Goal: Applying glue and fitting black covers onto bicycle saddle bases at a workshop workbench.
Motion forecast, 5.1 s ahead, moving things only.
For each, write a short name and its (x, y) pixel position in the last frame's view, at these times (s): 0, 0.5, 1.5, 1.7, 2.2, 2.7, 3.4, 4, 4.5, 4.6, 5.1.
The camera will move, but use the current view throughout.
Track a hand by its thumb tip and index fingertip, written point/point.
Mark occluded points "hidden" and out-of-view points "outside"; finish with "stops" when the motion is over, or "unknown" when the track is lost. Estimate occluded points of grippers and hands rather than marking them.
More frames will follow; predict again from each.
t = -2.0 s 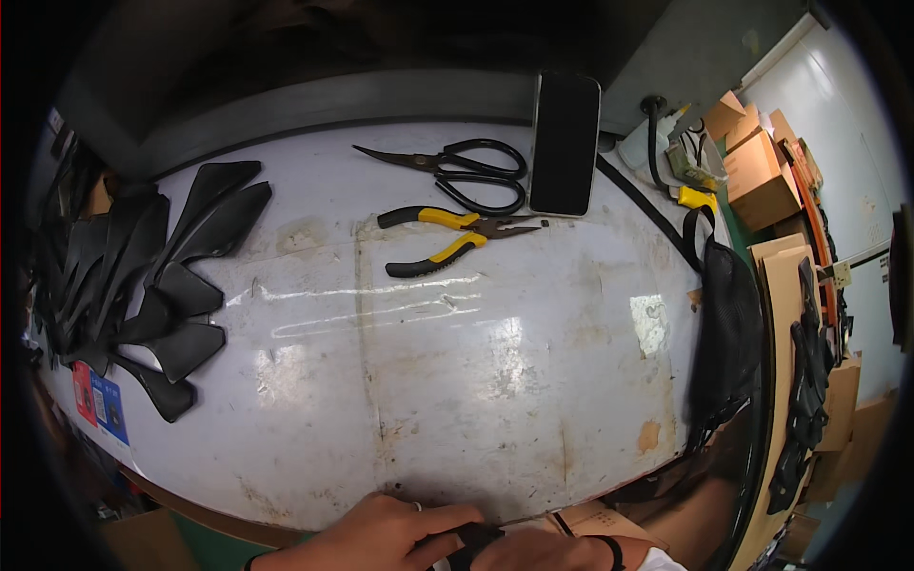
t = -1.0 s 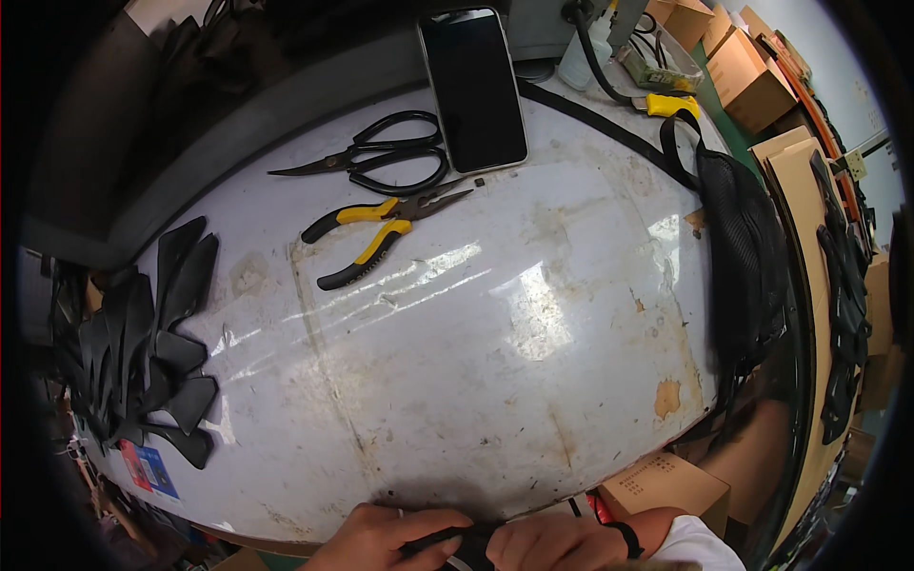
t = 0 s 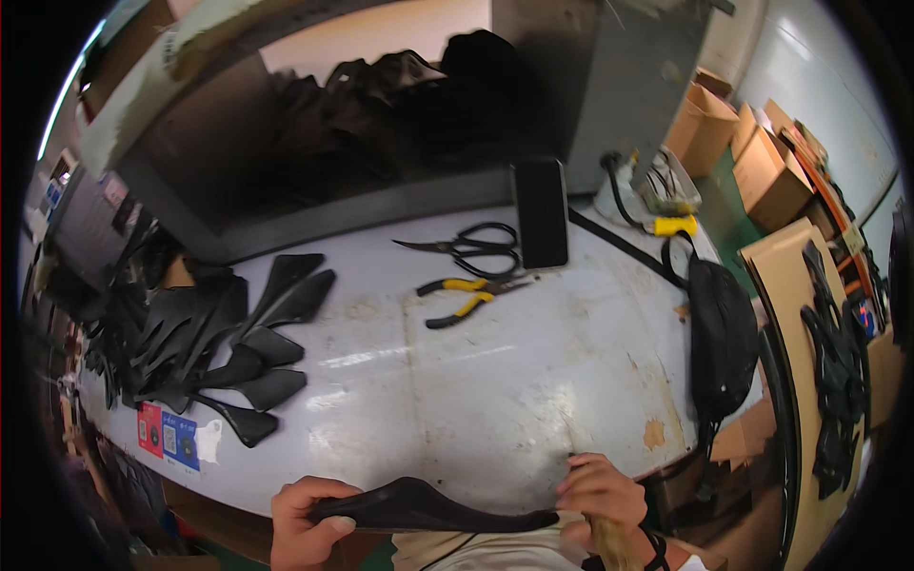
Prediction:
black molded plastic piece: (421, 510) (482, 521) (481, 525) (482, 521) (487, 518) (497, 518) (451, 517) (449, 514) (456, 507) stops
scraper knife with taped handle: (608, 542) (453, 563) (459, 567) (471, 558) (485, 549) (482, 559) (441, 561) (445, 561) (429, 549) (452, 555) (439, 548)
left hand: (374, 522)/(368, 499) (471, 551)/(470, 523) (473, 555)/(474, 530) (475, 559)/(475, 534) (468, 550)/(470, 533) (470, 556)/(477, 530) (427, 562)/(441, 523) (424, 568)/(444, 524) (420, 563)/(439, 521) stops
right hand: (554, 534)/(565, 514) outside outside outside outside outside outside outside outside outside outside

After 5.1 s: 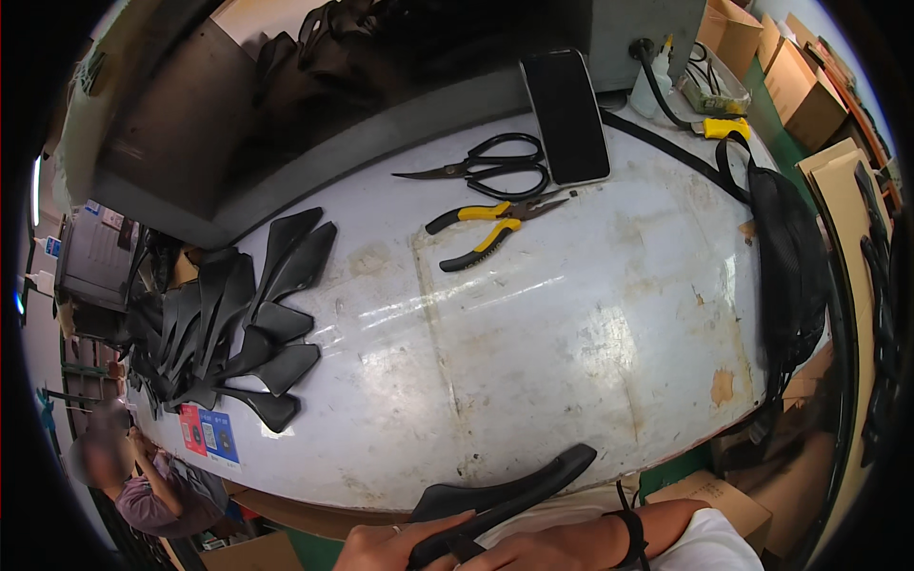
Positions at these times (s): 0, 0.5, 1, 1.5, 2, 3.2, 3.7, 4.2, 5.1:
black molded plastic piece: (493, 501) (489, 500) (479, 499) (478, 501) (465, 506) (441, 536) (432, 531) (466, 466) (519, 497)
scraper knife with taped handle: (468, 551) (548, 511) (539, 504) (501, 522) (578, 498) outside (552, 564) (606, 507) (539, 537)
left hand: (449, 556)/(466, 516) (444, 534)/(447, 494) (474, 517)/(434, 497) (468, 526)/(442, 500) (561, 486)/(524, 485) (456, 560)/(399, 548) (426, 550)/(388, 533) (427, 500)/(411, 456) (510, 502)/(509, 478)
right hand: outside outside outside outside outside/(586, 557) (499, 558)/(501, 526) (505, 553)/(509, 524) (585, 512)/(589, 485) outside

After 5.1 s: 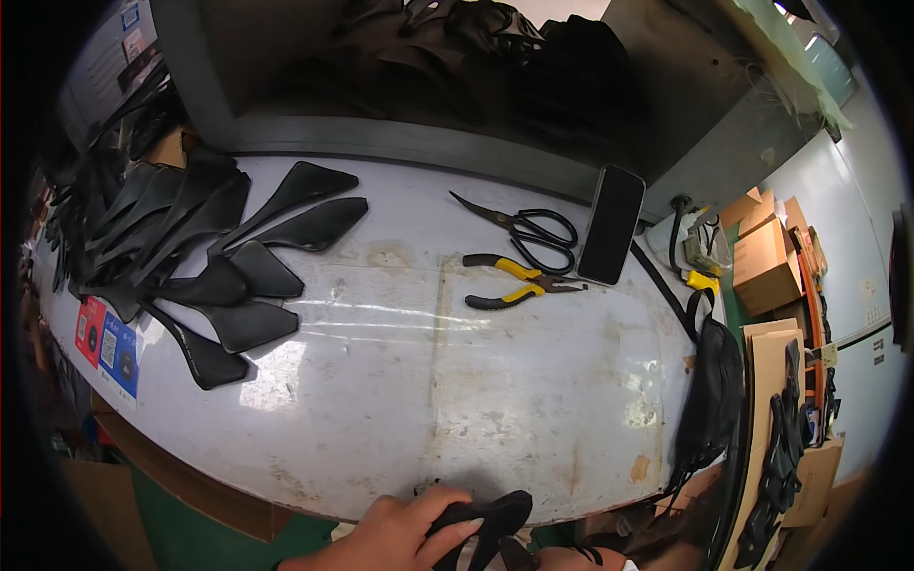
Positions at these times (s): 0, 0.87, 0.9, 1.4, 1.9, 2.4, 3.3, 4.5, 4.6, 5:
black molded plastic piece: (483, 522) (474, 532) (476, 532) (483, 532) (476, 534) (476, 531) (502, 540) (510, 548) stops
scraper knife with taped handle: (517, 555) hidden hidden hidden hidden hidden hidden (499, 563) (488, 569) (498, 568)
left hand: (475, 526)/(471, 504) (466, 540)/(473, 517) (463, 540)/(470, 518) (471, 543)/(479, 517) (463, 542)/(468, 520) (451, 535)/(462, 514) (489, 546)/(466, 540) (488, 570)/(459, 565) stops

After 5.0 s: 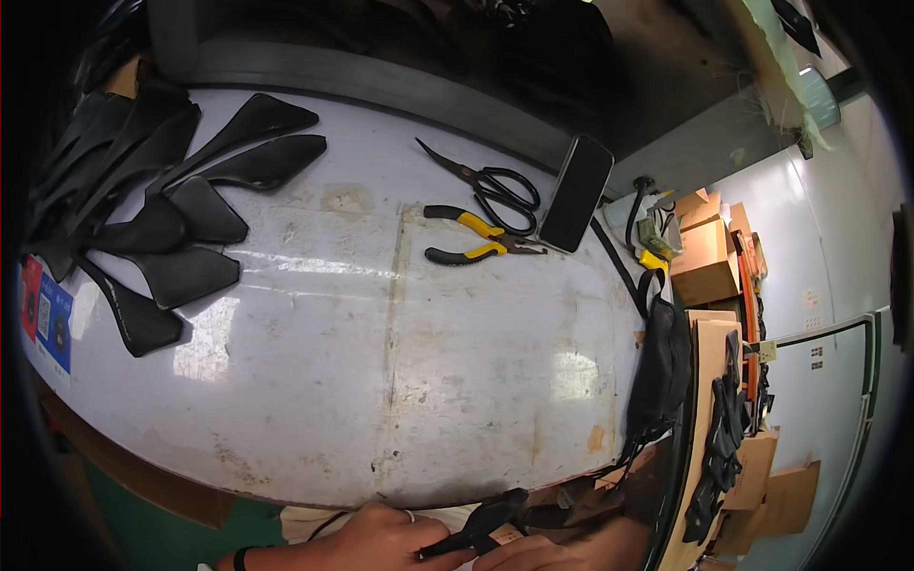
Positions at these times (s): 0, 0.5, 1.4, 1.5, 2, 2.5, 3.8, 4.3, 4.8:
black molded plastic piece: (481, 525) (480, 524) (489, 524) (490, 523) (469, 527) (495, 508) (479, 522) stops
scraper knife with taped handle: (487, 547) hidden hidden hidden (597, 503) (556, 550) outside outside outside
left hand: (468, 551)/(428, 550) (458, 555)/(436, 547) (462, 553)/(448, 544) (460, 552)/(455, 539) (448, 562)/(458, 530) (480, 563)/(480, 509) (473, 558)/(468, 531) (467, 552)/(455, 530) (479, 554)/(455, 538)
right hand: outside outside outside outside (522, 530)/(500, 495) (495, 557)/(521, 505) outside outside outside

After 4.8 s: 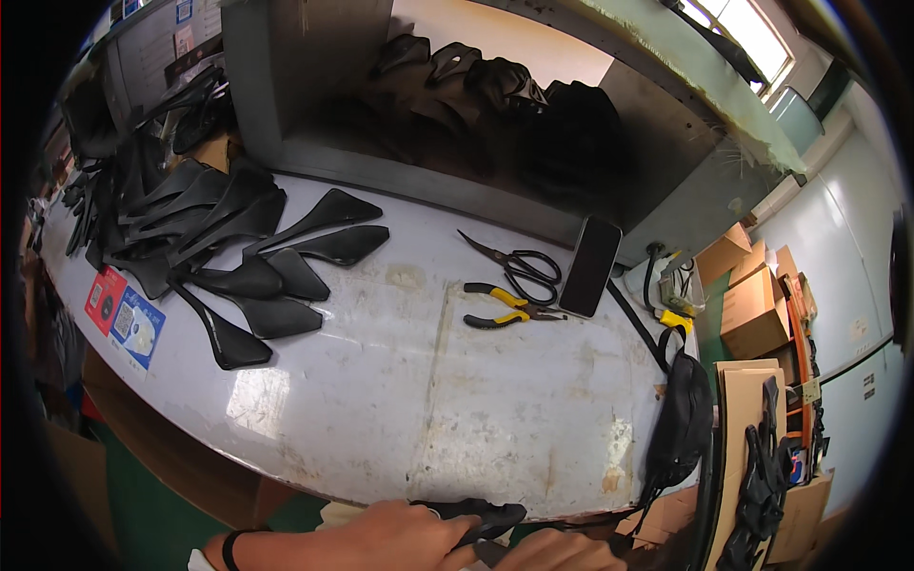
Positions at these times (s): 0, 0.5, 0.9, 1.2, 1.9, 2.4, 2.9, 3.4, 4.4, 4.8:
black molded plastic piece: (480, 520) (480, 516) (471, 520) (457, 527) (515, 493) (529, 470) (534, 488) (502, 512) (440, 518) (442, 522)
scraper knife with taped handle: (491, 552) (503, 537) (485, 545) (514, 535) (471, 563) (484, 562) (480, 552) (534, 505) (457, 508) (452, 499)
left hand: (477, 549)/(460, 536) (475, 543)/(458, 535) (456, 550)/(447, 535) outside/(393, 555) (455, 569)/(474, 522) (487, 550)/(504, 492) (474, 565)/(498, 510) (410, 570)/(460, 529) (467, 517)/(470, 506) (468, 521)/(471, 509)
right hand: outside outside outside outside outside outside outside outside/(595, 560) outside outside

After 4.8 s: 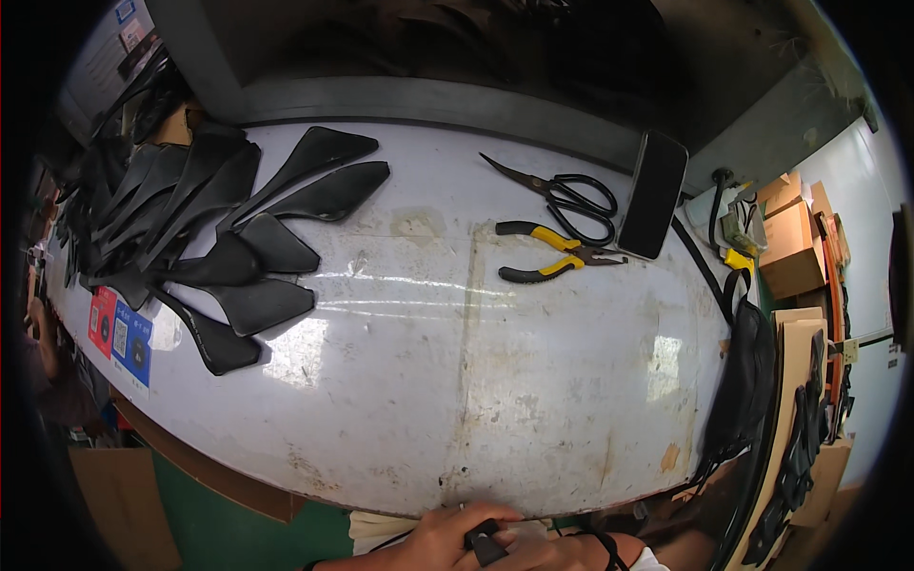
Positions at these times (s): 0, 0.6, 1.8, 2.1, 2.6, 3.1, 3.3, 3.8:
black molded plastic piece: (481, 532) (485, 538) (471, 535) (454, 538) (439, 532) (467, 547) (461, 558) outside
scraper knife with taped handle: (490, 551) (506, 543) (658, 489) (514, 536) (620, 560) outside (587, 446) (618, 433)
left hand: (511, 531)/(515, 515) (509, 542)/(519, 522) (499, 547)/(504, 515) (476, 551)/(497, 513) (458, 541)/(479, 511) (473, 510)/(486, 511) (399, 522)/(445, 506) outside
right hand: outside outside (601, 562)/(573, 558) outside outside outside/(599, 564) (573, 478)/(599, 444) (508, 539)/(482, 539)

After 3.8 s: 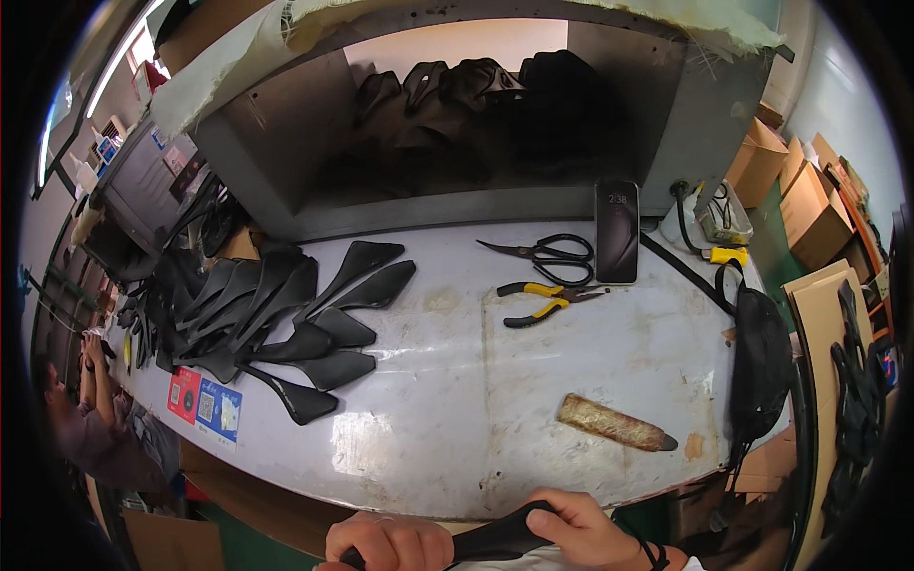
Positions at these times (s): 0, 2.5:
left hand: outside/(392, 564) (277, 375)/(239, 356)
right hand: (531, 514)/(515, 523) (651, 440)/(658, 396)

